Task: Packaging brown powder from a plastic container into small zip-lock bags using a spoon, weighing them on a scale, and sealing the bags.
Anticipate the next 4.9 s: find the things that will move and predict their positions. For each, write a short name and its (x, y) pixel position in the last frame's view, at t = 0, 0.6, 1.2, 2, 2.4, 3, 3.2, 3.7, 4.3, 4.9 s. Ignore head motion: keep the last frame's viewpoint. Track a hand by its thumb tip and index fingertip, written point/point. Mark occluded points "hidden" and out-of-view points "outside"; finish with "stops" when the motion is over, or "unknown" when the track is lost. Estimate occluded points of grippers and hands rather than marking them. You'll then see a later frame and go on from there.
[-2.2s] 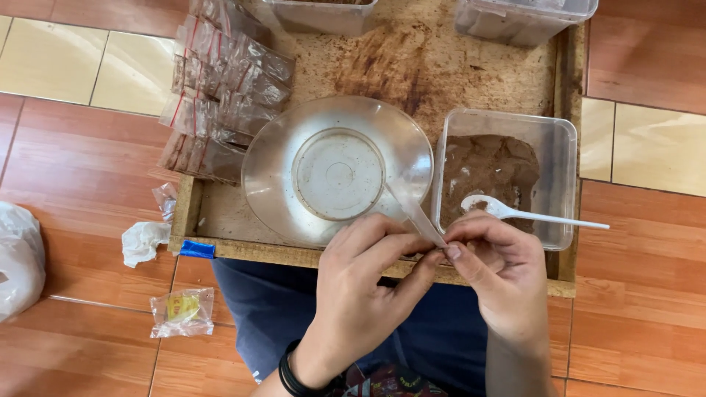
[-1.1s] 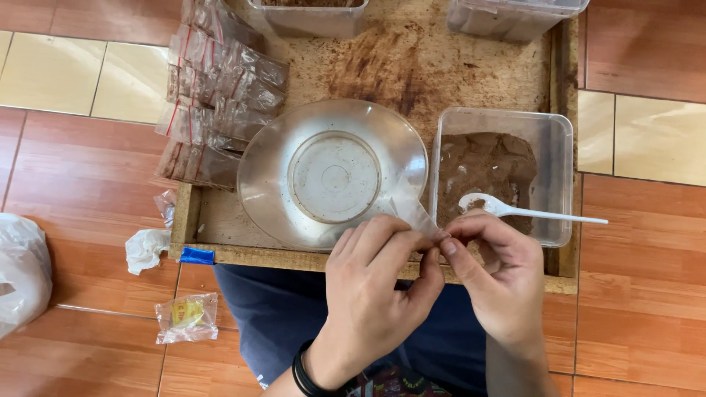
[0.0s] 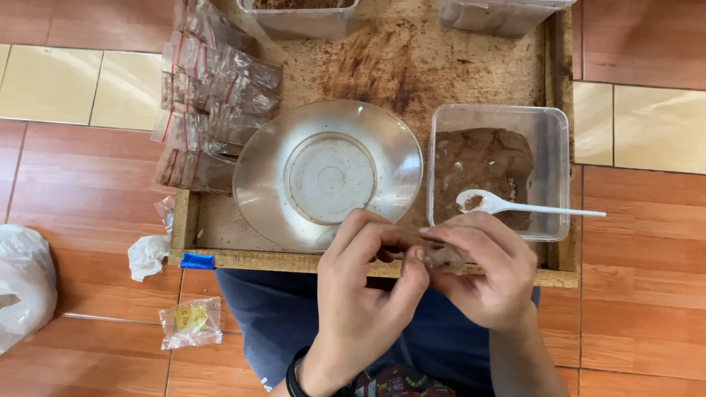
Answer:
small clear zip-lock bag: (443, 257) (510, 169) (507, 170) (516, 178) (519, 172) (521, 177) (521, 176) (507, 209) (516, 219) (517, 194)
left hand: (417, 257)/(409, 249) (409, 263)/(405, 244) (400, 265)/(397, 249) (408, 273)/(406, 262) (408, 275)/(406, 263) (412, 283)/(406, 265) (412, 285)/(408, 268) (470, 241)/(462, 199) (502, 235)/(515, 208) (507, 238)/(506, 228)
right hand: (414, 261)/(432, 228) (490, 202)/(532, 145) (497, 160)/(512, 165) (505, 166)/(522, 174) (502, 163)/(532, 166) (501, 166)/(525, 163) (503, 166)/(524, 164) (515, 212)/(508, 201) (511, 230)/(522, 217) (505, 241)/(521, 221)

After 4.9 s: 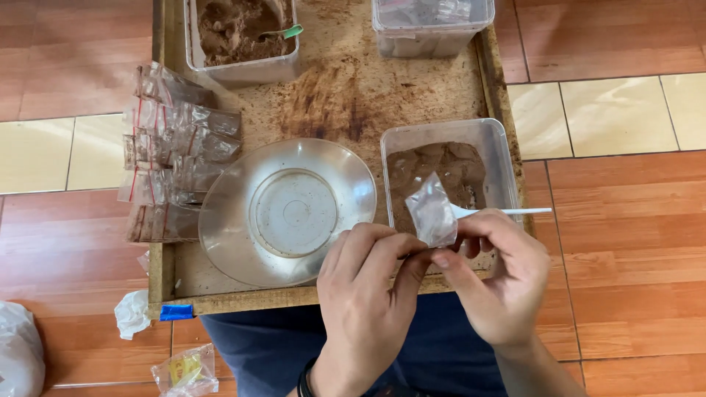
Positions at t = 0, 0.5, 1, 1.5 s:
small clear zip-lock bag: (431, 212) (410, 209) (416, 215) (417, 221)
left hand: (426, 254)/(420, 245) (409, 254)/(409, 242) (422, 265)/(417, 255) (413, 258)/(406, 249)
right hand: (432, 255)/(444, 235) (430, 249)/(433, 228) (435, 251)/(433, 239) (423, 255)/(424, 240)

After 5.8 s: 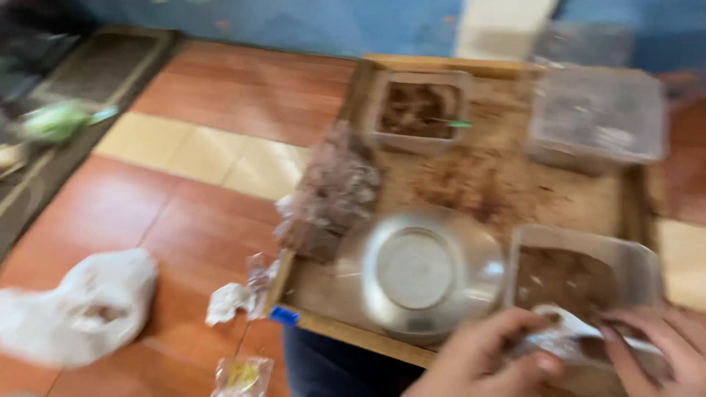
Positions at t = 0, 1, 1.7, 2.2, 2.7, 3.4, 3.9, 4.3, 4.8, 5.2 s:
small clear zip-lock bag: (552, 345) (490, 329) (474, 338) (477, 342) (476, 342) (425, 337) (427, 325) (464, 359) (461, 350) (463, 351)
white plastic spoon: (596, 332) (585, 302) (618, 276) (618, 301) (597, 306) (597, 337) (597, 337) (597, 337) (567, 323) (568, 289)
left hand: (545, 366)/(554, 333) (498, 343)/(491, 314) (481, 351)/(477, 320) (486, 359)/(479, 328) (483, 357)/(477, 325) (428, 348)/(423, 321) (428, 344)/(425, 311) (467, 377)/(462, 333) (462, 365)/(462, 328) (468, 364)/(465, 330)
right hand: (616, 338)/(618, 317) (598, 307)/(608, 304) (671, 306)/(644, 275) (667, 338)/(644, 300) (634, 348)/(615, 300) outside/(596, 339) unknown

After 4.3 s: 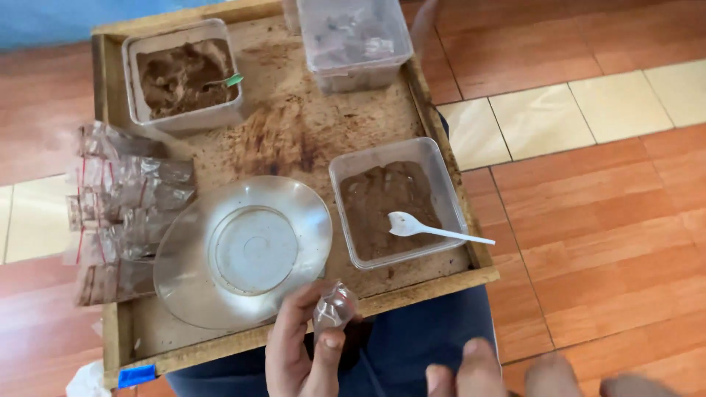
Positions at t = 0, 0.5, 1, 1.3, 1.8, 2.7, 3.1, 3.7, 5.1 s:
small clear zip-lock bag: (333, 310) (327, 303) (330, 303) (341, 306) (349, 306) (356, 305) (401, 248) (424, 203) (436, 191)
white plastic spoon: (430, 230) (421, 228) (413, 198) (397, 231) (428, 207) (413, 220) (456, 187) (497, 175) (442, 173)
left hand: (335, 327)/(330, 284) (325, 320)/(328, 280) (330, 316)/(332, 280) (341, 320)/(341, 286) (351, 317)/(348, 285) (360, 314)/(353, 287) (413, 263)/(397, 230) (432, 216)/(413, 184) (453, 207)/(423, 173)
right hand: (466, 349)/(456, 342) (429, 230)/(439, 222) (447, 195)/(430, 181) (409, 230)/(412, 227) (442, 203)/(442, 193) (424, 221)/(433, 214) (469, 194)/(472, 185) (512, 178)/(517, 171) (489, 177)/(490, 167)

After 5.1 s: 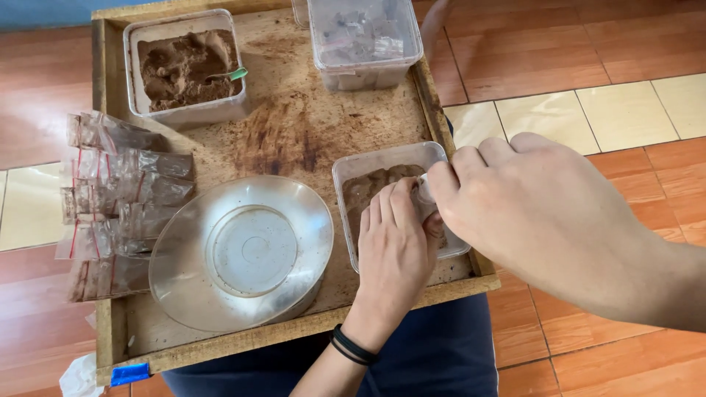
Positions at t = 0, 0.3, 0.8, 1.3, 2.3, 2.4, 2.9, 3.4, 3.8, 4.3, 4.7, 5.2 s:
small clear zip-lock bag: (424, 196) (414, 192) (392, 199) (376, 204) (393, 205) (401, 205) (412, 194) (408, 195) (385, 197) (367, 190) (366, 202) (390, 208)
white plastic spoon: (427, 182) (434, 179) (432, 191) (423, 222) (468, 172) (472, 171) (462, 175) (472, 170) (436, 192) (389, 227) (407, 215) (438, 206)
left hand: (441, 214)/(411, 178) (427, 202)/(398, 176) (404, 205)/(379, 180) (389, 215)/(365, 186) (405, 214)/(386, 189) (412, 215)/(390, 189) (422, 207)/(394, 177) (418, 204)/(392, 177) (399, 210)/(377, 183) (380, 203)/(360, 176) (363, 201)/(372, 180) (376, 207)/(398, 184)
right hand: (477, 186)/(478, 175) (486, 170)/(485, 172) (454, 181)/(443, 170) (429, 219)/(426, 204) (484, 171)/(484, 162) (491, 168)/(494, 160) (474, 172)/(485, 169) (489, 169)/(494, 158) (455, 190)/(451, 178) (398, 227)/(401, 216) (418, 214)/(416, 202) (455, 209)/(448, 198)

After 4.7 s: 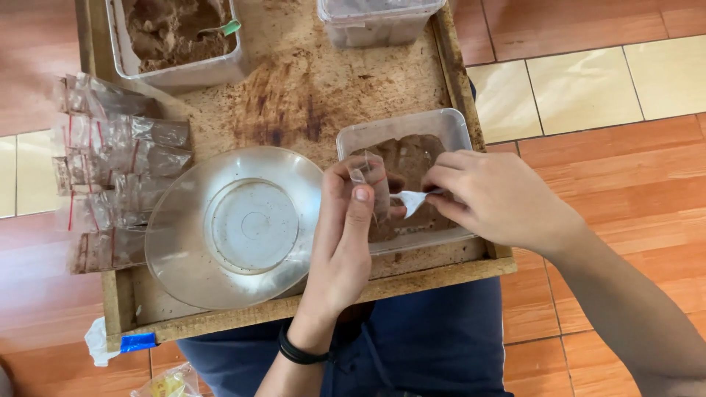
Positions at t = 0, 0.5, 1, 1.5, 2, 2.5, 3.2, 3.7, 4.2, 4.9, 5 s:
small clear zip-lock bag: (370, 187) (397, 195) (400, 192) (403, 186) (429, 191) (433, 184) (385, 184) (367, 183) (371, 197) (378, 194) (383, 191)
white plastic spoon: (419, 197) (455, 189) (459, 178) (504, 164) (508, 173) (488, 172) (441, 172) (406, 218) (437, 194) (468, 181) (475, 174)
left hand: (365, 187)/(379, 161) (380, 195)/(409, 166) (402, 202)/(419, 172) (408, 200)/(406, 172) (436, 203)/(415, 161) (439, 196)/(419, 157) (391, 198)/(389, 170) (366, 195)/(366, 162) (351, 198)/(385, 175) (376, 208)/(388, 169) (384, 203)/(390, 170)
right hand: (432, 197)/(430, 183) (474, 193)/(467, 181) (471, 188)/(470, 175) (520, 169)/(520, 154) (537, 179)/(529, 162) (528, 194)/(518, 164) (458, 176)/(459, 164) (413, 216)/(421, 205) (450, 198)/(446, 185) (482, 188)/(474, 173) (490, 180)/(484, 166)

